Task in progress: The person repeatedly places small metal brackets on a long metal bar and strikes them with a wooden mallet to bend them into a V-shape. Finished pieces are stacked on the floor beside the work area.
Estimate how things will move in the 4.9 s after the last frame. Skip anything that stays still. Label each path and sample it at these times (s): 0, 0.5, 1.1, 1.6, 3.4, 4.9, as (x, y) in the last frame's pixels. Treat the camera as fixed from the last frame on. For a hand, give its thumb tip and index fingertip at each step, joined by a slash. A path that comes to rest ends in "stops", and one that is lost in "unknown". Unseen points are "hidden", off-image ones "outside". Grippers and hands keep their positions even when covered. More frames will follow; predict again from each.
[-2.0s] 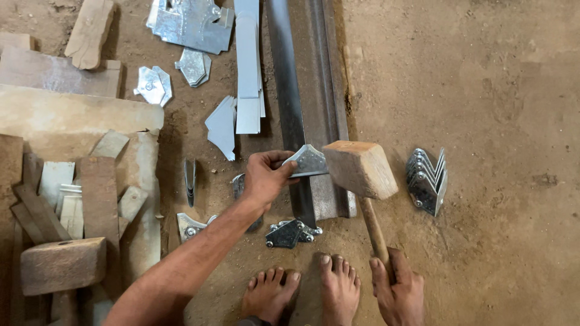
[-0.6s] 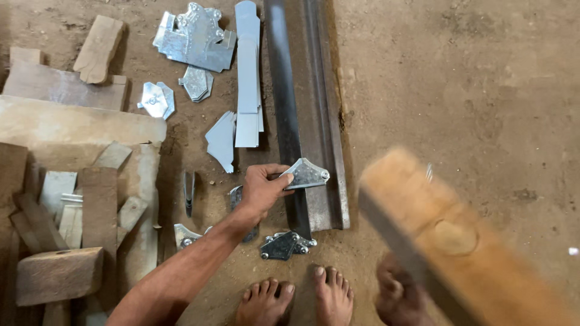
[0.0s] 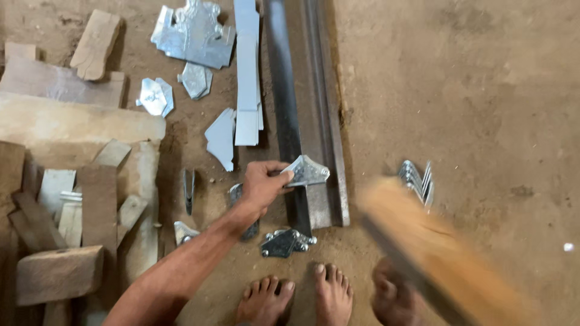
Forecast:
wooden mallet: (435, 258) (399, 175) (486, 214) (398, 149) (378, 187) (346, 245)
triangular metal bracket: (305, 172) (304, 171) (308, 173) (302, 173) (304, 181) (300, 270)
left hand: (293, 172)/(296, 166) (293, 173)/(293, 164) (298, 170)/(290, 157) (298, 170)/(288, 157) (302, 185)/(289, 162) (296, 271)/(292, 260)
right hand: (384, 256)/(386, 253) (383, 246)/(385, 245) (356, 246)/(351, 245) (348, 223)/(344, 241) (356, 251)/(353, 249) (303, 276)/(308, 277)

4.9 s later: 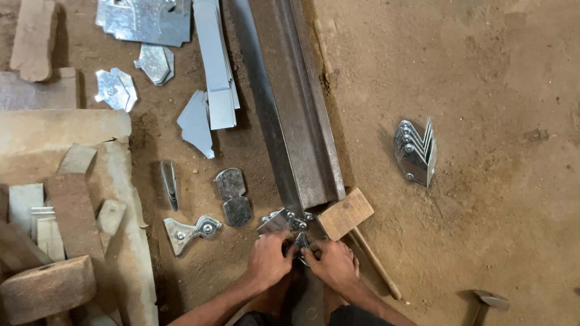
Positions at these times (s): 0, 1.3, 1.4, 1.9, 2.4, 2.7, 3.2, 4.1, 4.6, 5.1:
wooden mallet: (346, 216) (346, 216) (346, 216) (344, 215) (374, 212) (350, 175) (482, 220) (531, 191) (368, 143) (373, 156)
triangular metal bracket: (302, 246) (461, 168) stops
triangular metal bracket: (276, 223) (248, 204) (219, 155) (257, 156) (265, 161) (274, 158) (279, 159) (279, 158) (279, 156) (309, 222)
left hand: (297, 248)/(292, 237) (248, 204)/(238, 193) (228, 170)/(201, 158) (263, 156)/(266, 160) (268, 162)/(262, 147) (271, 160)/(272, 148) (278, 164)/(277, 147) (281, 160)/(281, 147) (281, 158)/(281, 144) (299, 217)/(299, 193)
right hand: (306, 252)/(312, 251) (390, 245)/(404, 233) (375, 254)/(385, 242) (365, 256)/(375, 242) (396, 261)/(403, 249) (371, 247)/(364, 244) (385, 239)/(373, 243) (396, 201)/(383, 210) (369, 211)/(366, 227) (319, 224)/(314, 222)

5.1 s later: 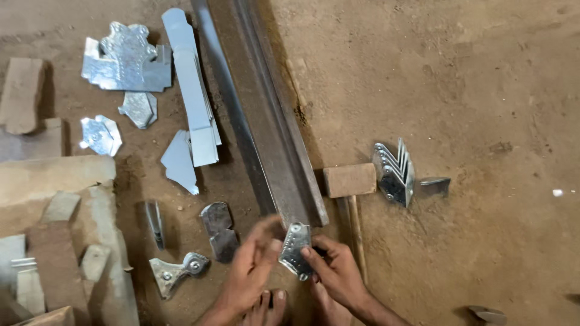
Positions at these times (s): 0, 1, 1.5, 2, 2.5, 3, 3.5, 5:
wooden mallet: (350, 182) (382, 189) (323, 176) (323, 178) (340, 199) (336, 199) (355, 181) (360, 182)
triangular metal bracket: (296, 250) (266, 188) (266, 188) (268, 186) (297, 210) (279, 234) (263, 188) (293, 221)
left hand: (284, 247)/(283, 222) (263, 189)/(261, 170) (263, 186)/(261, 168) (263, 187)/(262, 171) (280, 222)/(285, 213) (268, 226)/(271, 215) (259, 187)/(257, 171) (277, 226)/(298, 203)
right hand: (306, 251)/(302, 250) (354, 245)/(355, 236) (352, 252)/(357, 246) (360, 263)/(366, 253) (367, 266)/(372, 249) (335, 241)/(334, 233) (365, 263)/(359, 264) (360, 253)/(367, 246)

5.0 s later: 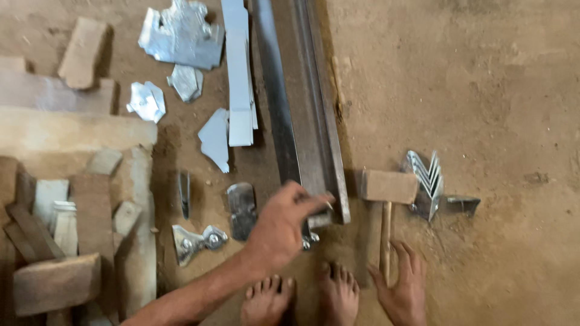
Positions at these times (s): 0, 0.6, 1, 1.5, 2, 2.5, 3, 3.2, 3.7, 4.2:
wooden mallet: (390, 188) (390, 188) (394, 201) (384, 215) (344, 163) (412, 169) (333, 163) (435, 252) (394, 141) (370, 149)
triangular metal bracket: (317, 216) (300, 172) (302, 170) (300, 170) (300, 167) (302, 167) (294, 168) (303, 167) (301, 166) (306, 168)
left hand: (301, 217)/(325, 199) (288, 179)/(292, 173) (288, 171)/(292, 163) (289, 169)/(291, 161) (289, 168)/(290, 161) (291, 167)/(293, 159) (291, 168)/(291, 161) (291, 169)/(292, 162) (291, 165)/(291, 157) (295, 164)/(285, 154)
right hand: (375, 260)/(383, 254) (375, 240)/(394, 226) (386, 279)/(393, 271) (379, 269)/(379, 259) (373, 258)/(374, 255) (376, 236)/(382, 238) (378, 250)/(386, 254) (372, 252)/(382, 255) (389, 236)/(389, 239) (385, 231)/(374, 236)

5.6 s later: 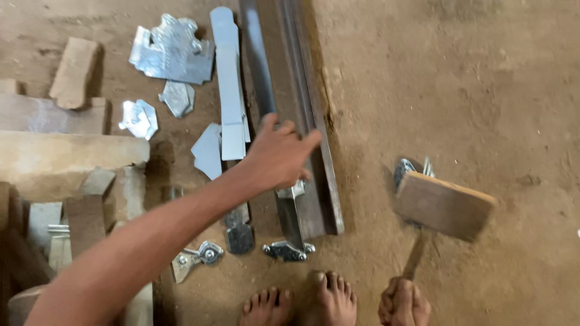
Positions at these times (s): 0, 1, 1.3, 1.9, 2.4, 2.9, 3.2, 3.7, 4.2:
wooden mallet: (442, 208) (517, 198) (528, 183) (375, 240) stops
triangular metal bracket: (292, 189) (295, 196) (295, 196) (305, 288) (298, 279) (400, 259) (472, 227) (458, 211) (458, 211)
diamond-shaped metal bracket: (285, 251) (285, 251) (285, 251) (285, 251) (285, 251) (290, 257) (287, 254) (297, 288) (319, 268)
left hand: (303, 184)/(301, 155) (293, 199)/(276, 178) (294, 197)/(276, 177) (299, 275)/(296, 271) (292, 278)/(289, 271) (285, 273)/(286, 256) (278, 266)/(277, 241) (290, 288)/(285, 281) (303, 270)/(309, 262)
right hand: (406, 275)/(392, 291) (381, 271)/(374, 275) (381, 267)/(378, 271) (326, 305)/(334, 284) (305, 283)/(309, 283) (409, 261)/(408, 258) (463, 214)/(481, 221) (317, 298)/(324, 267) (321, 283)/(328, 255)

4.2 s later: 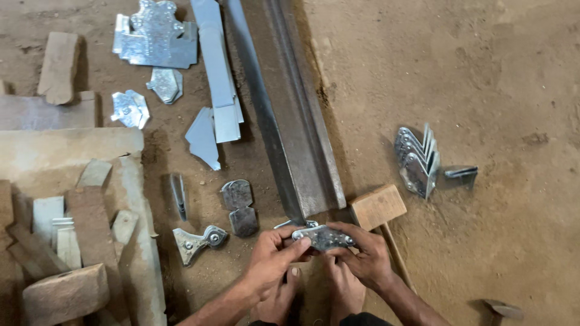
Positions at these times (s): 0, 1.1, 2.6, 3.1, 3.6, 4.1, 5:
wooden mallet: (379, 208) (353, 164) (495, 173) (347, 151) (436, 190) (426, 187) (337, 151)
diamond-shaped metal bracket: (323, 238) (289, 161) (294, 157) (286, 158) (291, 156) (290, 155) (294, 160)
left hand: (308, 241)/(313, 234) (281, 164)/(282, 159) (281, 159)/(283, 154) (280, 159)/(282, 153) (280, 157)/(282, 152) (290, 154)/(284, 143) (290, 157)/(281, 151)
right hand: (326, 253)/(331, 225) (376, 249)/(375, 246) (378, 226)/(385, 220) (384, 236)/(389, 227) (376, 226)/(381, 224) (347, 205)/(348, 202) (355, 216)/(352, 228)

